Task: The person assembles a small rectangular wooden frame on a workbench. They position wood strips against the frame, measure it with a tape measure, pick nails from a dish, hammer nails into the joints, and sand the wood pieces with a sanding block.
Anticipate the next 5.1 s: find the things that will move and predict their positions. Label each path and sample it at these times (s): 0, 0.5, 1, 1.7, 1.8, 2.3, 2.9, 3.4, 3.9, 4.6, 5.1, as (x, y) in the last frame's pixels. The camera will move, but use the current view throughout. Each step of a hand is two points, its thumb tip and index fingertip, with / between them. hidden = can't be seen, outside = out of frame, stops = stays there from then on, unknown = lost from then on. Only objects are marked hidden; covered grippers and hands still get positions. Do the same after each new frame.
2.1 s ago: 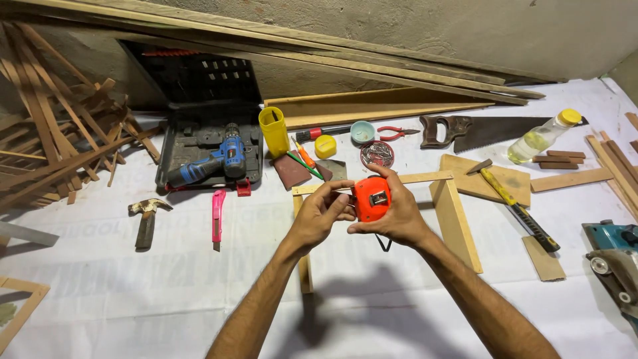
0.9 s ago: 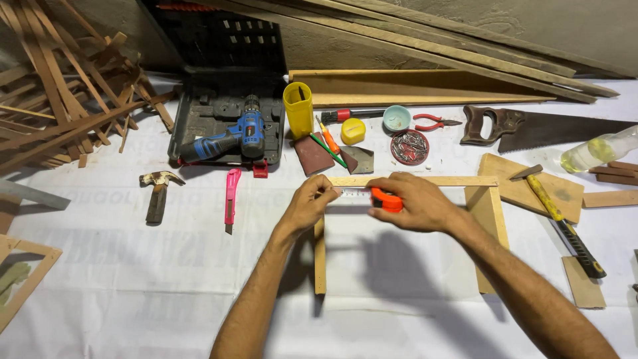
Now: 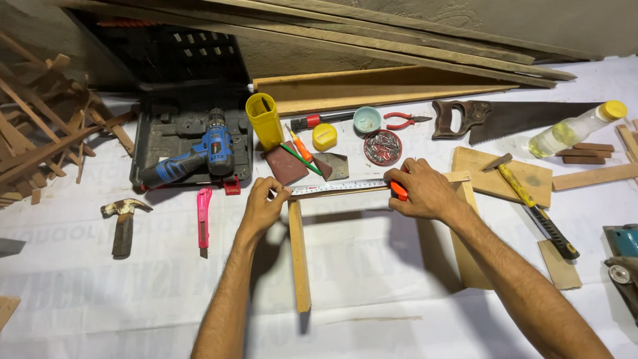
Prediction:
orange tape measure: (398, 189) (476, 179) (504, 168) (508, 167) (515, 163) (416, 186) (207, 225) (235, 212) (240, 210) (252, 216) (252, 216)
left hand: (288, 189)/(280, 194) (342, 171)/(338, 177) (390, 174)/(381, 179) (393, 173)/(384, 178) (389, 171)/(381, 175) (325, 218)/(316, 222) (200, 253)/(188, 225) (242, 231)/(214, 210) (241, 233)/(221, 206) (323, 208)/(309, 188) (472, 206)/(470, 187)
right hand: (394, 202)/(389, 180) (468, 190)/(458, 167) (495, 180)/(487, 162) (501, 182)/(490, 164) (508, 180)/(494, 160) (413, 212)/(402, 171) (202, 202)/(195, 212) (232, 211)/(246, 197) (234, 215)/(249, 196) (371, 184)/(371, 174) (562, 202)/(543, 194)

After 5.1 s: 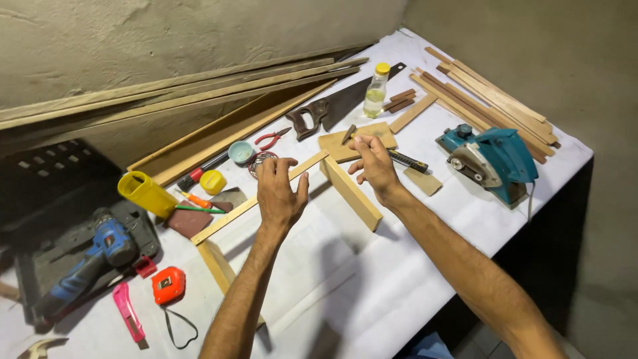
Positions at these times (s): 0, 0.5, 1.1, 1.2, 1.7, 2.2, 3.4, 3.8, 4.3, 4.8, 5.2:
light wooden strip: (495, 101) (495, 101) (495, 101) (495, 101) (495, 101) (483, 100) (495, 72) (457, 58) (346, 103) (235, 185) (202, 222)
left hand: (305, 175)/(294, 162) (403, 121)/(394, 110) (491, 97)/(482, 86) (496, 108)/(485, 94) (495, 118)/(482, 102) (492, 117)/(476, 97) (505, 77)/(480, 83) (471, 52)/(466, 67) (360, 100)/(350, 97) (244, 173)/(243, 180) (153, 224)/(174, 229)
right hand: (359, 140)/(354, 140) (437, 95)/(433, 98) (535, 78)/(530, 79) (528, 89)/(524, 89) (504, 129)/(503, 118) (508, 125)/(502, 120) (509, 73)/(504, 73) (486, 61)/(475, 61) (378, 106)/(363, 101) (284, 179)/(280, 188) (256, 205)/(261, 218)

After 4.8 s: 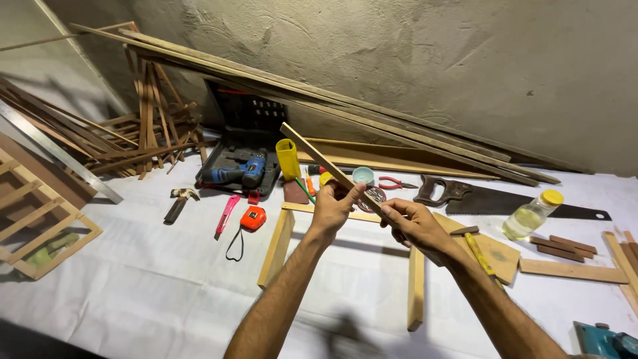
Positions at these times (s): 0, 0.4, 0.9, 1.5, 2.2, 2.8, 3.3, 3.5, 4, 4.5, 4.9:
light wooden strip: (351, 187) (311, 193) (314, 200) (327, 204) (331, 211) (336, 263) (341, 282) (343, 287) (350, 299) (349, 309) (346, 313)
left hand: (362, 185)/(359, 190) (293, 173)/(300, 185) (275, 172)/(286, 179) (287, 178)/(293, 183) (290, 186)/(286, 181) (279, 233)/(277, 236) (272, 253)/(269, 258) (270, 249)/(269, 253) (268, 286)/(263, 263) (273, 312)/(275, 278) (284, 316)/(274, 266)
right hand: (385, 211)/(377, 215) (352, 212)/(348, 224) (347, 216)/(350, 232) (354, 218)/(357, 231) (357, 225)/(359, 230) (348, 259)/(350, 247) (322, 281)/(317, 264) (326, 287)/(319, 272) (319, 299)/(318, 277) (310, 305)/(303, 292) (317, 309)/(317, 283)

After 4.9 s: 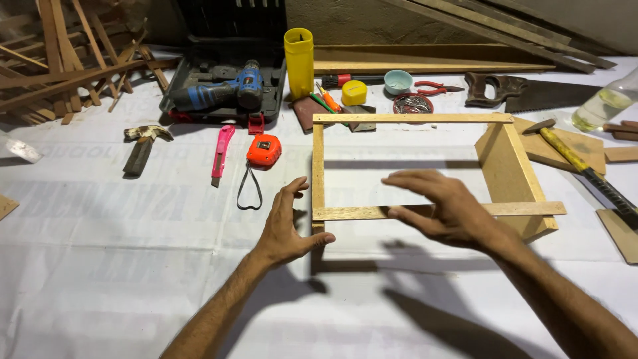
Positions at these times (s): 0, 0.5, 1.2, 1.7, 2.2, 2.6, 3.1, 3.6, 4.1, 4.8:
light wooden strip: (440, 211) (440, 211) (424, 194) (420, 188) (432, 185) (432, 185) (427, 188) (449, 166) (427, 181) (429, 184)
small wooden frame with side panels: (421, 160) (410, 159) (409, 149) (410, 141) stops
left hand: (335, 240)/(307, 179) (329, 225)/(305, 192) (330, 201)/(310, 175) (331, 194)/(309, 164) (335, 203)/(306, 156) (329, 205)/(310, 179) (323, 201)/(313, 187) (407, 177)/(394, 144) (460, 183)/(454, 171) (453, 186)/(448, 175)
right hand: (393, 215)/(383, 184) (498, 178)/(517, 161) (499, 174)/(502, 160) (497, 164)/(500, 154) (460, 127)/(482, 93) (360, 196)/(355, 176) (356, 195)/(349, 181) (483, 150)/(498, 120) (510, 201)/(525, 195) (515, 200)/(523, 199)

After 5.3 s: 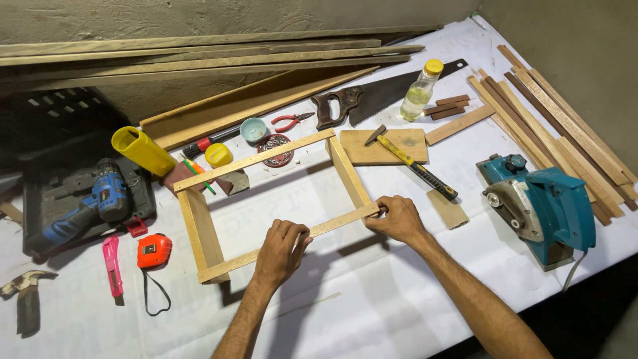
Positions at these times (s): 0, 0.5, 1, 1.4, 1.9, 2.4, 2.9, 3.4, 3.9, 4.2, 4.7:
light wooden strip: (298, 238) (281, 256) (281, 256) (289, 251) (294, 246) (300, 244) (300, 239) stops
left hand: (312, 239)/(305, 232) (274, 259)/(254, 242) (229, 289)/(174, 269) (225, 282)/(200, 260) (227, 281)/(205, 260) (228, 281)/(205, 262) (191, 291)/(179, 259) (223, 221)/(216, 208) (256, 170)/(252, 165) (254, 141)/(251, 138) (264, 149)/(267, 144)
right hand: (369, 219)/(375, 210) (328, 221)/(342, 199) (241, 282)/(225, 260) (243, 278)/(225, 268) (244, 277)/(223, 268) (245, 279)/(227, 270) (252, 260)/(241, 235) (337, 176)/(339, 158) (327, 160)/(327, 154) (305, 128)/(305, 123) (291, 116)/(287, 110)

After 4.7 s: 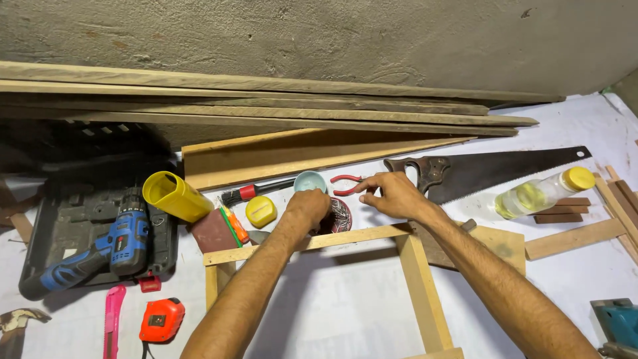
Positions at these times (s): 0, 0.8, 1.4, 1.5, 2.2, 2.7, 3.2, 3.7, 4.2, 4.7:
hammer with yellow and black handle: (468, 226) (468, 226) (468, 226) (468, 226) (468, 226) (468, 226) (468, 226) (468, 226) (484, 260) (483, 293)
small metal nail: hidden hidden (356, 205) (359, 206) (375, 218) (510, 322) outside (547, 266) (539, 264) (451, 332)
left hand: (317, 221)/(320, 214) (307, 226)/(307, 220) (310, 226)/(309, 220) (310, 224)/(308, 219) (372, 224)/(374, 209) (514, 334)/(503, 321) outside (552, 273)/(544, 262) (541, 267)/(535, 261) (454, 342)/(446, 326)
right hand: (361, 200)/(356, 190) (364, 217)/(356, 216) (360, 211)/(364, 211) (362, 210)/(366, 210) (380, 220)/(383, 228) (527, 302)/(507, 331) outside/(636, 332) (544, 281)/(550, 266) (523, 289)/(526, 270) (538, 332)/(505, 320)

